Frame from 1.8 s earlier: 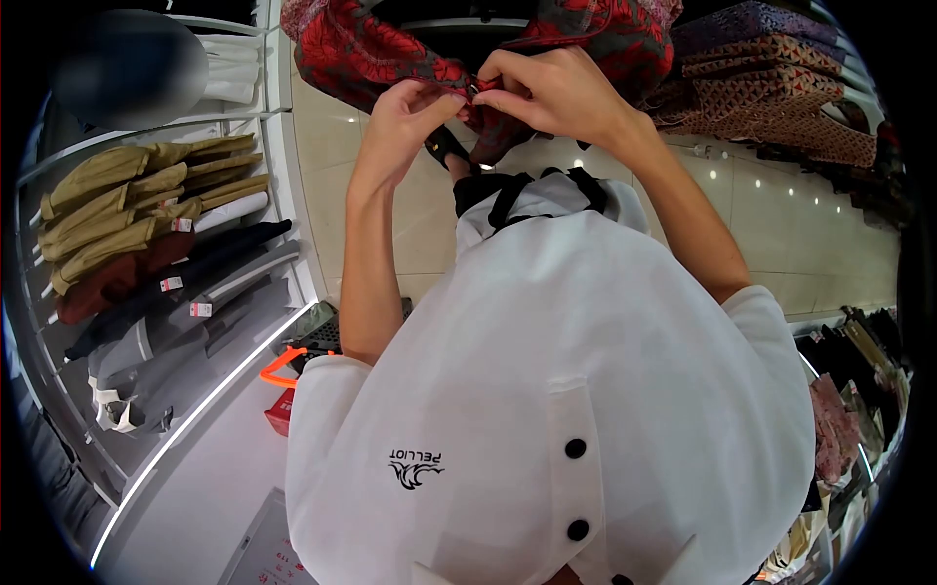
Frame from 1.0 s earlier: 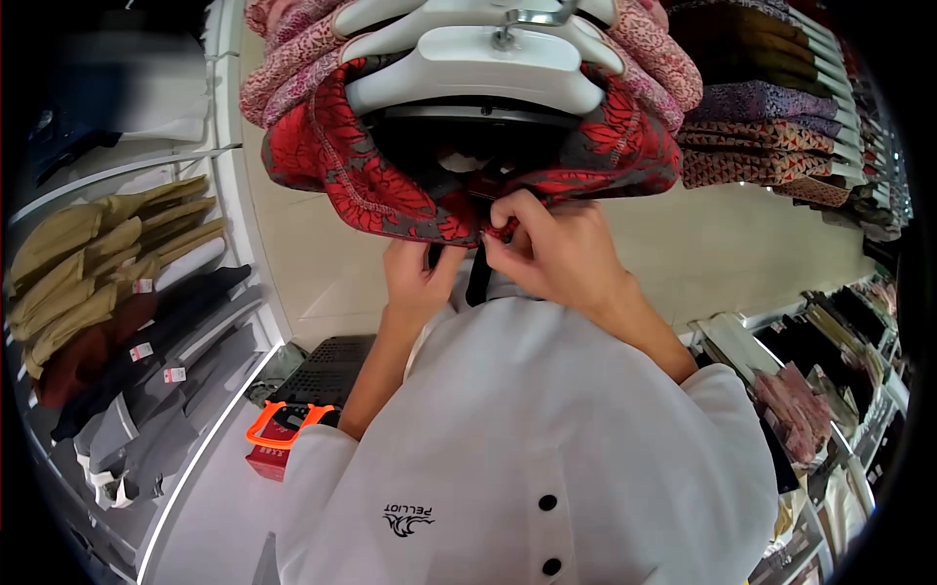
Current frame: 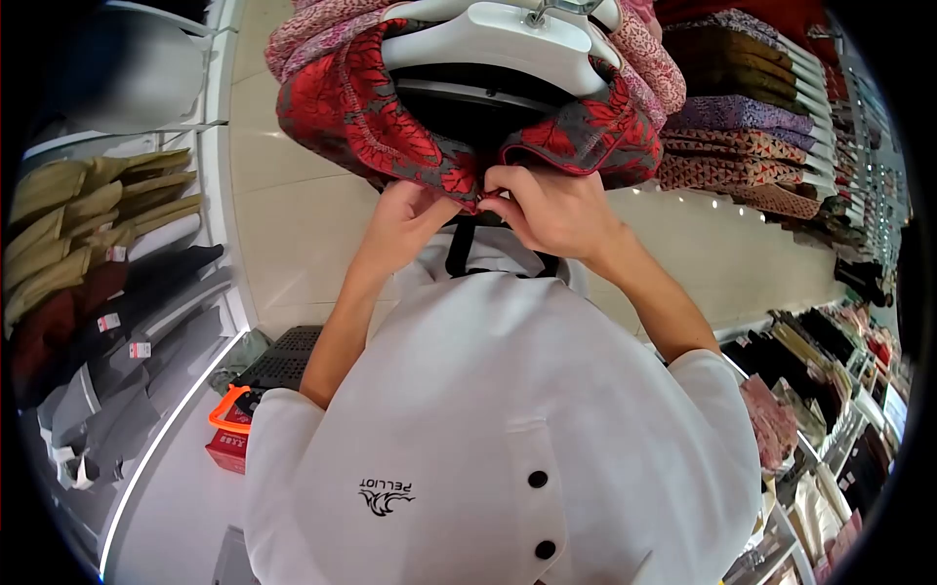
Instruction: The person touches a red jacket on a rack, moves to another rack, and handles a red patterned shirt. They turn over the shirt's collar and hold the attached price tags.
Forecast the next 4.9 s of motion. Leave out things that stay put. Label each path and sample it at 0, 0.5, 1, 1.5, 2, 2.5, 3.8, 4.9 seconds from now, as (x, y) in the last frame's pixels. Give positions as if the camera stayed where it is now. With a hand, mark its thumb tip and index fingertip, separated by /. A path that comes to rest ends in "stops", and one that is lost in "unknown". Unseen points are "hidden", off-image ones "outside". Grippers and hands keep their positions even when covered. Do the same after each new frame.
red and grey floral shirt: (466, 161) (494, 197) (473, 188) (474, 187) (483, 172) (482, 164) (487, 154) (447, 139)
left hand: (456, 200)/(464, 181) (472, 209)/(480, 191) (478, 210)/(477, 189) (462, 194)/(465, 179) (473, 194)/(479, 177) (477, 180)/(479, 166) (481, 170)/(476, 155) (473, 184)/(462, 161)
right hand: (489, 204)/(495, 179) (512, 228)/(515, 211) (501, 210)/(511, 196) (495, 202)/(503, 184) (497, 192)/(508, 173) (493, 184)/(506, 164) (505, 168)/(489, 159) (477, 157)/(471, 141)

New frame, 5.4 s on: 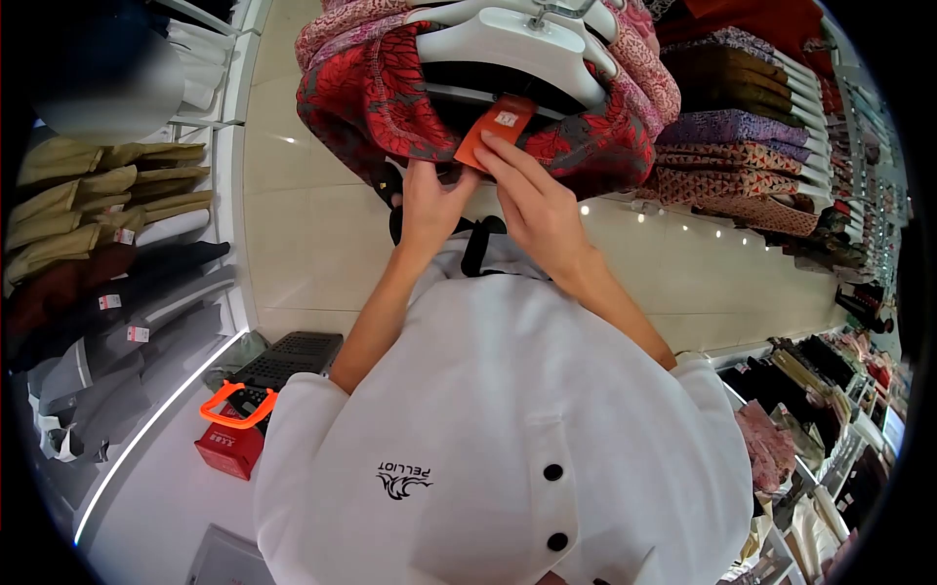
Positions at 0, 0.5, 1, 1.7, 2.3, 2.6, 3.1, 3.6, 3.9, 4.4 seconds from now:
red and grey floral shirt: (454, 143) (488, 141) stops
orange brand hang tags: (495, 132) (451, 143) (478, 149) (498, 206) (503, 214) (505, 213) (504, 204) (500, 197) (502, 200) (509, 204)
left hand: (474, 164)/(456, 140) (397, 139)/(472, 149) (473, 170)/(464, 139) (470, 185)/(479, 177) (492, 231)/(501, 217) (496, 232)/(504, 217) (487, 227)/(496, 224) (505, 376)/(597, 377) (568, 490)/(651, 504) (605, 535)/(664, 542)
right hand: (504, 187)/(485, 152) (504, 217)/(487, 207) (495, 168)/(509, 137) (518, 177)/(494, 177) (524, 185)/(491, 189) (528, 184)/(487, 185) (527, 177)/(483, 180) (524, 169)/(478, 173) (534, 167)/(480, 174) (544, 170)/(489, 174)

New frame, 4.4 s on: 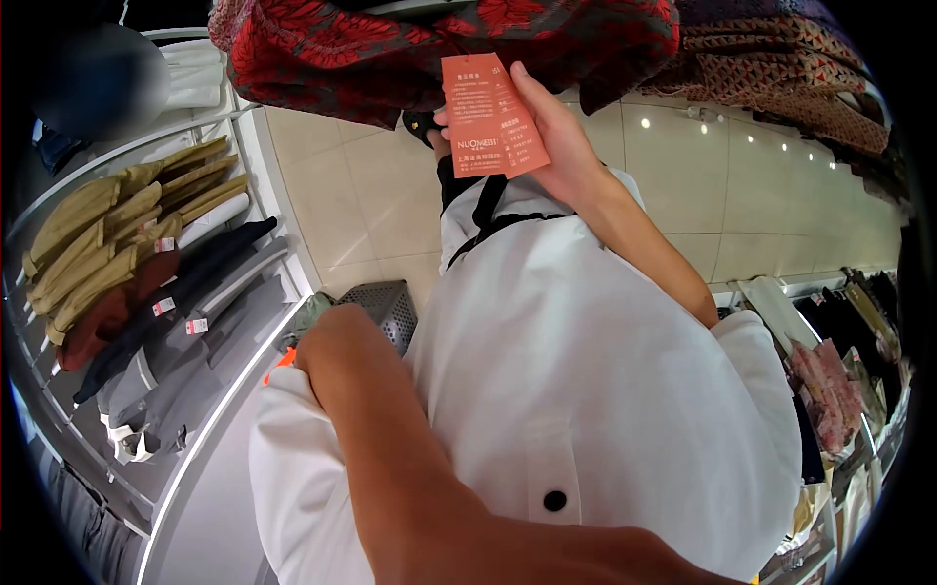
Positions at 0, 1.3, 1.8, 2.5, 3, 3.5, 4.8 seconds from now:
left hand: outside outside (677, 580)/(704, 577) (431, 221)/(413, 231) (448, 262)/(429, 285) (307, 247)/(333, 206) (357, 251)/(343, 208)
right hand: (523, 64)/(457, 85) (526, 68)/(476, 82) (525, 66)/(480, 77) (514, 77)/(485, 83) unknown

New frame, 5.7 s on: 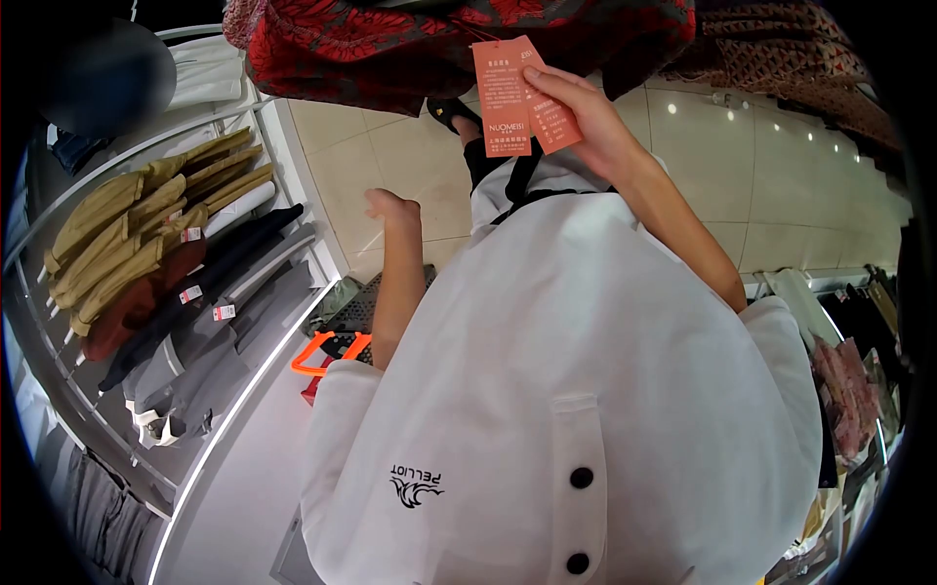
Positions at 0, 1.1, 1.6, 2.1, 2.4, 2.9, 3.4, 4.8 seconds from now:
red and grey floral shirt: (466, 41) (466, 41) (466, 41) (466, 41) (466, 41) (466, 41) (466, 41) (489, 35)
orange brand hang tags: (521, 97) (518, 104) (509, 107) (506, 104) (510, 104) (519, 95) (482, 108) (440, 88)
left hand: (368, 190)/(374, 206) (488, 94)/(450, 64) (516, 100)/(443, 52) (475, 87)/(451, 47) (506, 82)/(466, 48) (494, 73)/(467, 48) (491, 84)/(481, 62) (452, 78)/(475, 84)
right hand: (532, 69)/(506, 71) (551, 73)/(518, 85) (539, 84)/(508, 96) (536, 83)/(508, 95) (536, 82)/(507, 101) (542, 70)/(504, 99) (516, 100)/(499, 99) (657, 75)/(641, 58)

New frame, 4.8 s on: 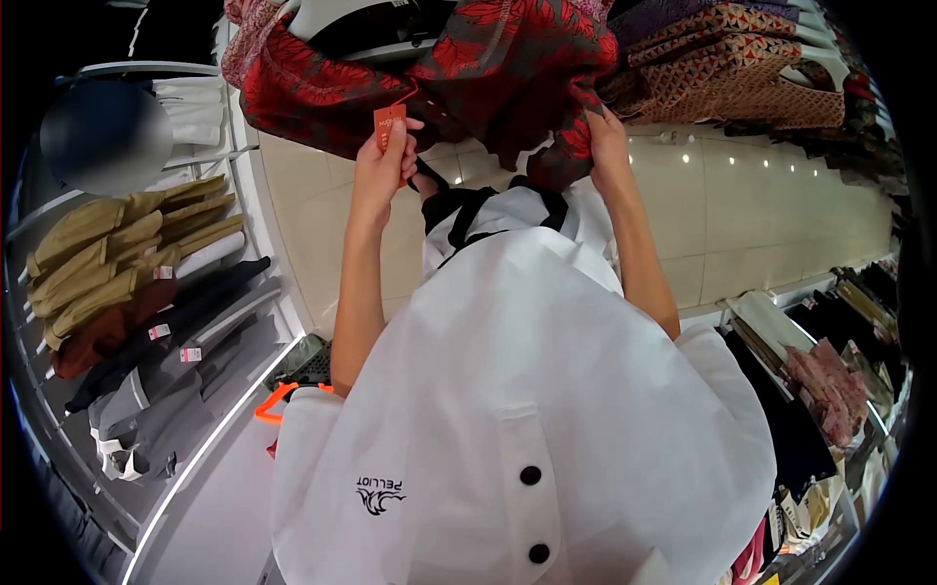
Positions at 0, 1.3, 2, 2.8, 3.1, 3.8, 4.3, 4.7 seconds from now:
red and grey floral shirt: (439, 88) (417, 71) (351, 56) (382, 99) (389, 107) (416, 110) (416, 113) (408, 117)
orange brand hang tags: (391, 132) (437, 116) (410, 105) (424, 102) (432, 103) (443, 117) (439, 124) (436, 124)
white barcode price tag: hidden (537, 152) (497, 159) (493, 210) (496, 215) (507, 221) (500, 213) (500, 211)
left hand: (401, 122)/(421, 128) (443, 110)/(454, 110) (415, 100)/(415, 98) (429, 100)/(430, 94) (436, 100)/(438, 96) (449, 115)/(449, 99) (439, 120)/(446, 105) (433, 120)/(444, 109)
right hand: (583, 108)/(569, 95) (493, 198)/(510, 154) (489, 163)/(492, 155) (500, 209)/(499, 205) (504, 213)/(502, 211) (517, 216)/(512, 214) (512, 210)/(505, 211) (512, 203)/(505, 197)

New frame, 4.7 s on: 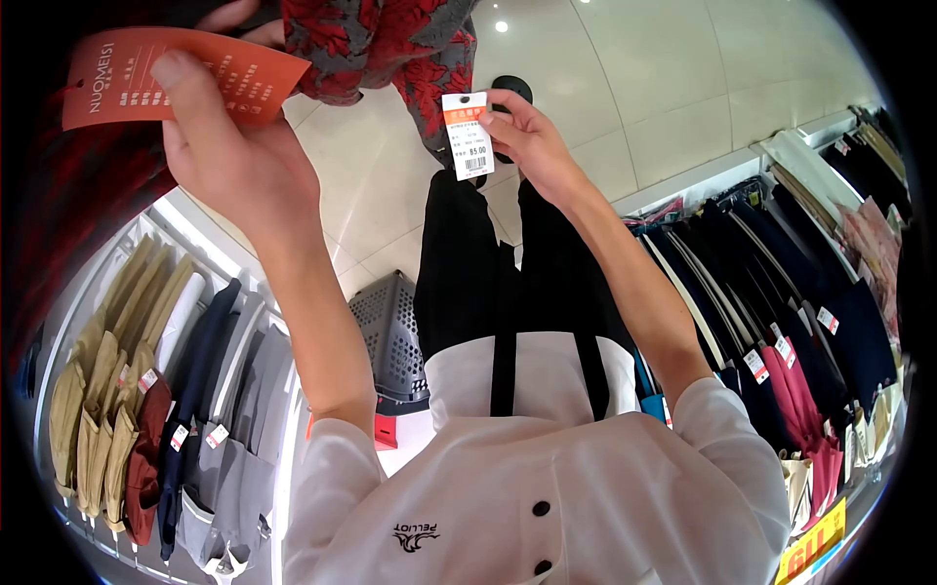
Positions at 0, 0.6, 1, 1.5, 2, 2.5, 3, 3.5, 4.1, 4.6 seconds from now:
red and grey floral shirt: (234, 66) (249, 46) (265, 49) (256, 47) outside outside outside outside (50, 188) (50, 188)
orange brand hang tags: (183, 79) (175, 83) (181, 89) (148, 112) (143, 76) (151, 76) (159, 76) (168, 76) (149, 187) (121, 202)
white barcode price tag: (468, 136) (473, 138) (522, 117) (581, 72) outside (506, 83) (526, 65) hidden hidden hidden
left hand: (147, 90)/(199, 28) (144, 82)/(200, 33) (143, 93)/(204, 36) (114, 126)/(165, 59) (114, 89)/(144, 38) (161, 32)/(171, 4) outside (176, 78)/(189, 19) (163, 229)/(167, 165) (104, 248)/(135, 145)
right hand: (485, 113)/(468, 103) (482, 102)/(452, 94) (550, 54)/(468, 56) (552, 35)/(541, 21) outside (480, 98)/(458, 80) (508, 65)/(491, 56) (545, 15)/(528, 8) (472, 128)/(427, 133) outside

